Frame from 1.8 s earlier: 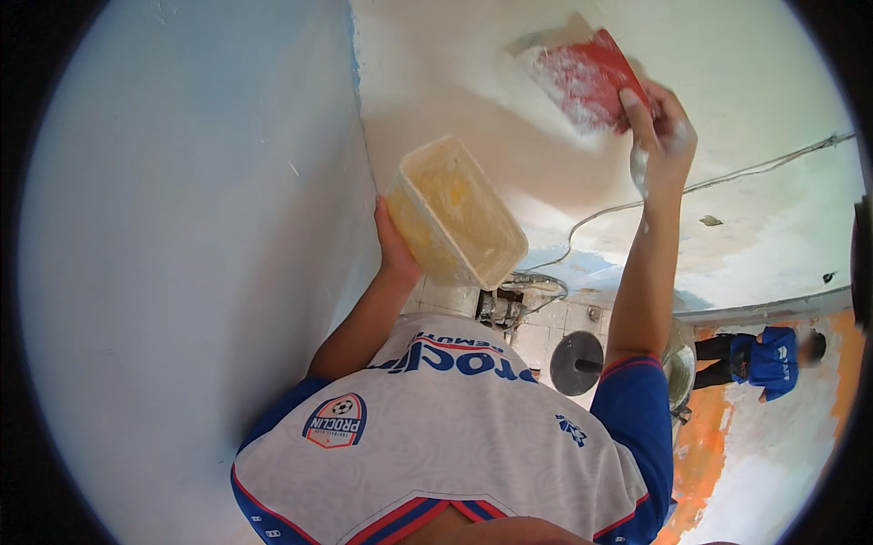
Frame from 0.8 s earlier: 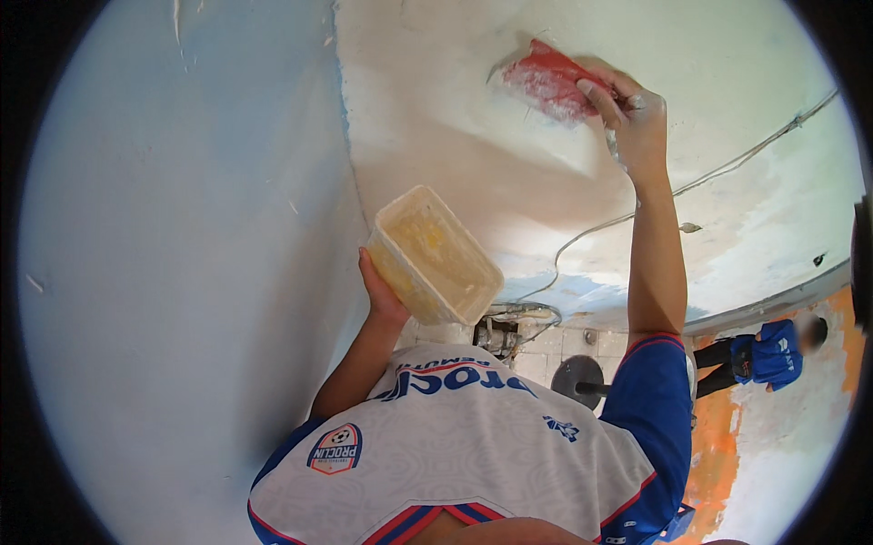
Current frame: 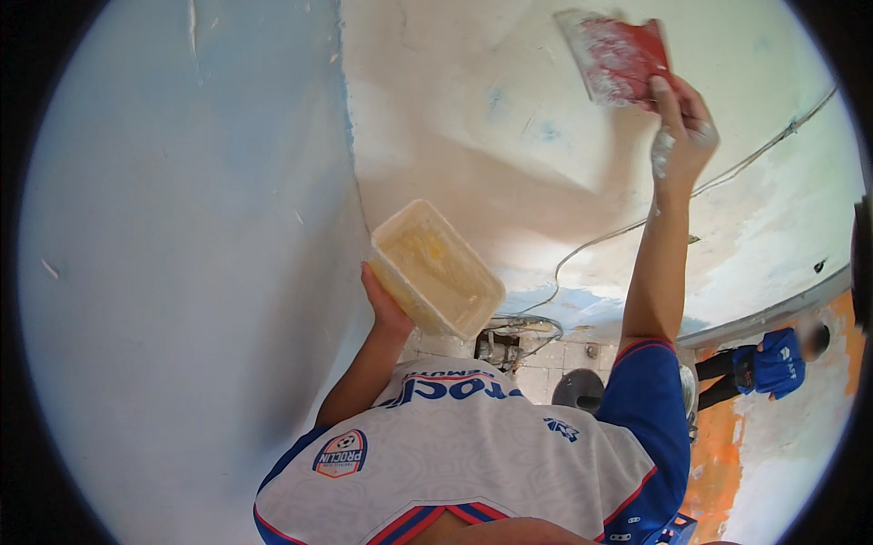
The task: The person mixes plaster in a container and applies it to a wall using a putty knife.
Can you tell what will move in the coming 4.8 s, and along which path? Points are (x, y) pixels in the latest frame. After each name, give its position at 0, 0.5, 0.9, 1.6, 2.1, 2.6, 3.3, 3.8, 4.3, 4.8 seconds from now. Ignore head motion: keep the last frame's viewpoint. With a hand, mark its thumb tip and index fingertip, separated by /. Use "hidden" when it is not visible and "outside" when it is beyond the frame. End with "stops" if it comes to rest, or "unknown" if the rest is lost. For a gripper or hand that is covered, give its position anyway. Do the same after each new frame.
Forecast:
rectangular plastic plaster tub: (435, 270) (422, 268) (428, 270) hidden hidden (427, 268) (434, 272) (418, 287) (425, 277) (463, 284)
red plastic putty knife: (618, 60) (554, 107) (534, 115) (578, 144) (604, 113) (604, 127) (625, 64) (577, 104) (446, 274) (482, 281)
left hand: (360, 261)/(403, 235) (348, 263)/(384, 229) (355, 267)/(392, 234) unknown
right hand: (654, 79)/(655, 73) (587, 113)/(586, 97) (567, 121)/(569, 108) (609, 152)/(608, 140) (638, 126)/(637, 116) (637, 138)/(636, 130) (658, 83)/(658, 77) (613, 118)/(617, 111) (458, 268)/(464, 257) (520, 293)/(532, 271)

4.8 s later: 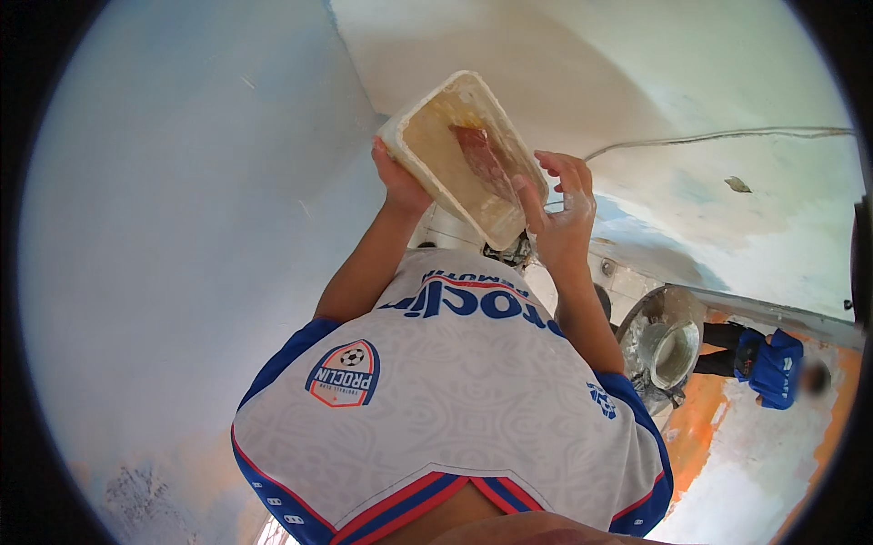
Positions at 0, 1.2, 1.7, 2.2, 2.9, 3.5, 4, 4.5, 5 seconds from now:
rectangular plastic plaster tub: (461, 161) (560, 195) (549, 209) (531, 218) (515, 241) (499, 261) (413, 264) (366, 270) (358, 282)
red plastic putty knife: (484, 161) (580, 194) (572, 205) (554, 213) (565, 252) (552, 286) (445, 292) (368, 328) (371, 322)
left hand: (366, 136)/(424, 106) (414, 173)/(479, 147) (453, 193)/(506, 167) (435, 222)/(472, 170) (437, 254)/(463, 186) (419, 265)/(458, 205) (320, 284)/(368, 210) (282, 289)/(323, 226) (285, 307)/(323, 236)
right hand: (519, 180)/(538, 157) (616, 241)/(618, 233) (606, 254)/(609, 243) (597, 269)/(600, 252) (583, 254)/(591, 241) (570, 303)/(582, 297) (473, 309)/(491, 304) (392, 331)/(379, 318) (389, 327)/(378, 317)

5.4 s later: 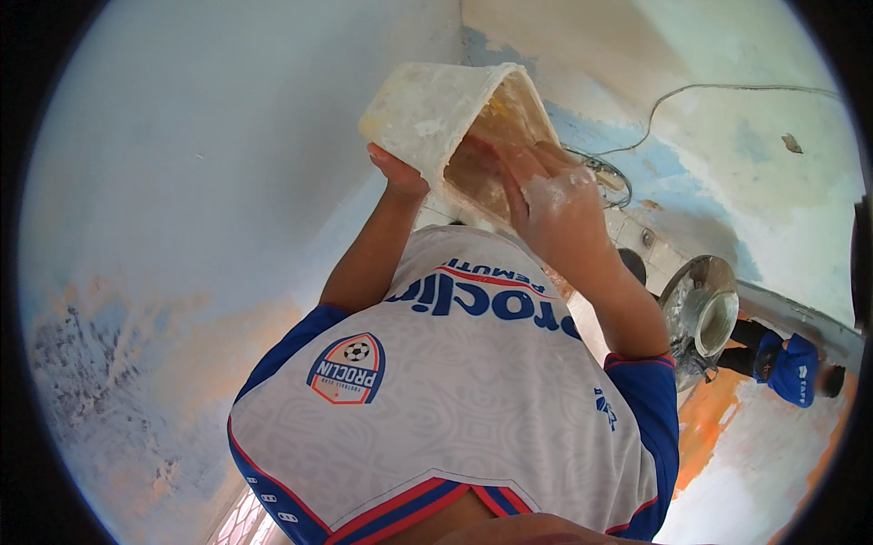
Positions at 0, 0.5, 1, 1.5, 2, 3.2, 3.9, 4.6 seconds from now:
rectangular plastic plaster tub: (458, 138) (458, 127) (464, 87) (518, 35) (554, 53) (525, 24) (520, 17) hidden
red plastic putty knife: (490, 146) (503, 124) (534, 126) (609, 44) (645, 21) hidden hidden hidden
left hand: (358, 149)/(421, 91) (351, 131)/(423, 81) (369, 93)/(424, 54) (433, 30)/(482, 7) (483, 29)/(516, 18) (438, 1)/outside outside unknown
right hand: (503, 172)/(495, 153) (534, 158)/(521, 133) (579, 160)/(582, 146) (655, 75)/(664, 69) (685, 46)/(699, 43) unknown

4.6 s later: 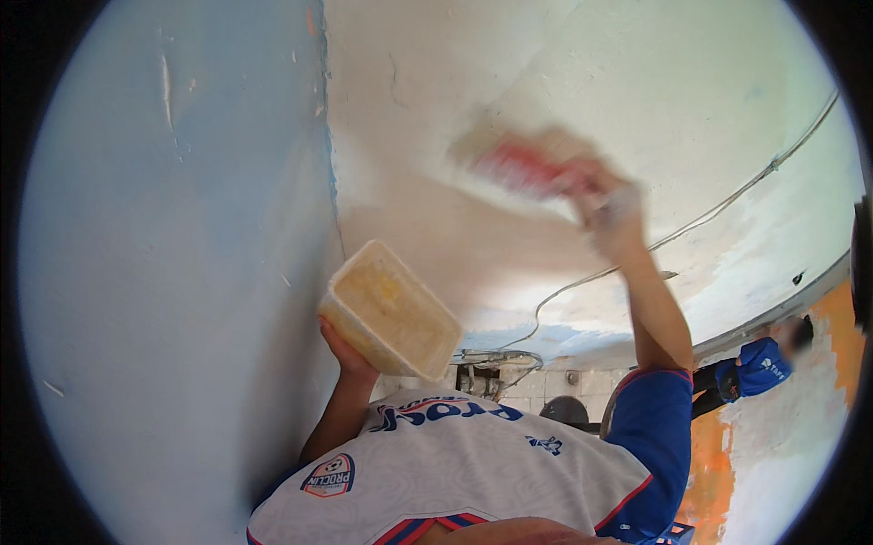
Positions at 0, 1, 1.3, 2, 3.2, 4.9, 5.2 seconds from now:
rectangular plastic plaster tub: hidden (388, 318) (396, 317) (414, 315) (424, 316) (422, 326) (420, 325)
red plastic putty knife: (521, 168) (560, 153) (552, 190) (616, 144) (527, 182) (669, 74) (669, 83)
right hand: (569, 175)/(571, 161) (597, 167)/(601, 156) (587, 197)/(590, 190) (638, 174)/(641, 164) (566, 168)/(555, 158) (713, 99)/(715, 98) (706, 110)/(711, 110)

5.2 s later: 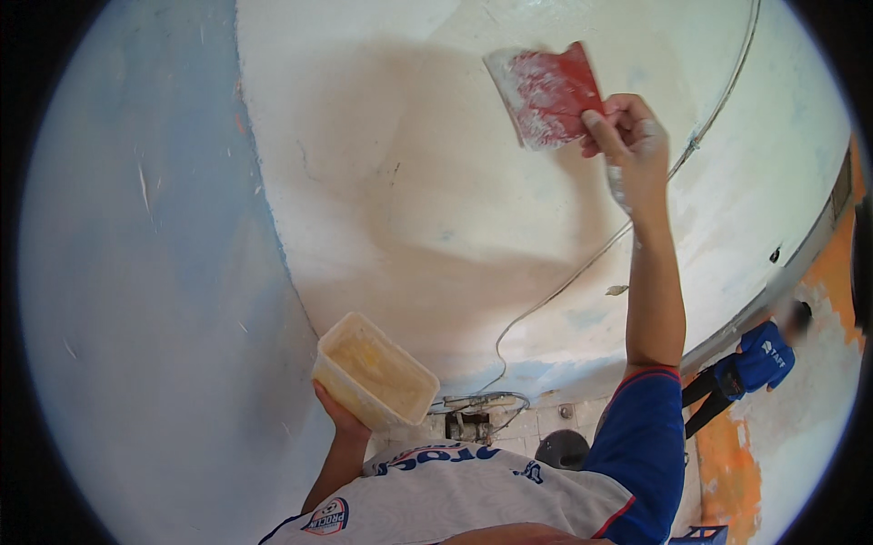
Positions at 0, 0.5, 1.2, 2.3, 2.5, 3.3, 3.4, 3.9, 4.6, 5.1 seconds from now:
rectangular plastic plaster tub: (375, 371) (373, 373) (361, 378) (425, 380) (425, 387) (382, 383) (378, 382) (370, 386) (367, 386) (359, 382)
red plastic putty knife: (547, 97) (595, 122) (574, 106) (592, 30) (507, 97) (533, 88) (538, 82) (573, 60) (539, 85) (618, 40)
left hand: (311, 381)/(341, 350) (309, 378)/(342, 352) (298, 386)/(330, 358) (369, 404)/(390, 366) (369, 411)/(391, 373) (318, 394)/(350, 361) (316, 392)/(348, 363) (307, 391)/(343, 364) (305, 392)/(340, 367) (297, 392)/(330, 362)
right hand: (590, 110)/(599, 108) (626, 139)/(634, 140) (608, 114)/(614, 108) (639, 47)/(640, 43) (541, 101)/(547, 100) (582, 94)/(590, 92) (582, 84)/(593, 85) (615, 61)/(619, 61) (584, 79)/(579, 74) (646, 59)/(644, 51)

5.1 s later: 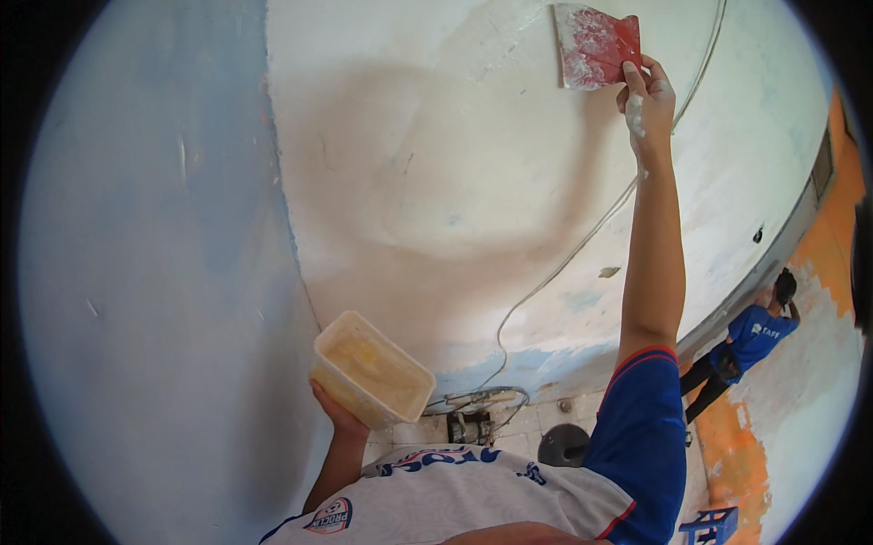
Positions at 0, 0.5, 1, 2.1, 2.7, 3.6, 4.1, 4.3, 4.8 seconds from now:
rectangular plastic plaster tub: (371, 369) (373, 371) (373, 378) (373, 383) (377, 384) (384, 386) (400, 379) (410, 378) (419, 389)
red plastic putty knife: (597, 48) (528, 83) (598, 58) (607, 52) (562, 69) (584, 57) (552, 54) (595, 43) (636, 40)
right hand: (621, 63)/(619, 56) (570, 77)/(570, 71) (625, 68)/(623, 63) (626, 63)/(624, 53) (594, 73)/(594, 64) (624, 61)/(618, 54) (594, 58)/(589, 51) (628, 52)/(627, 45) (665, 51)/(664, 47)

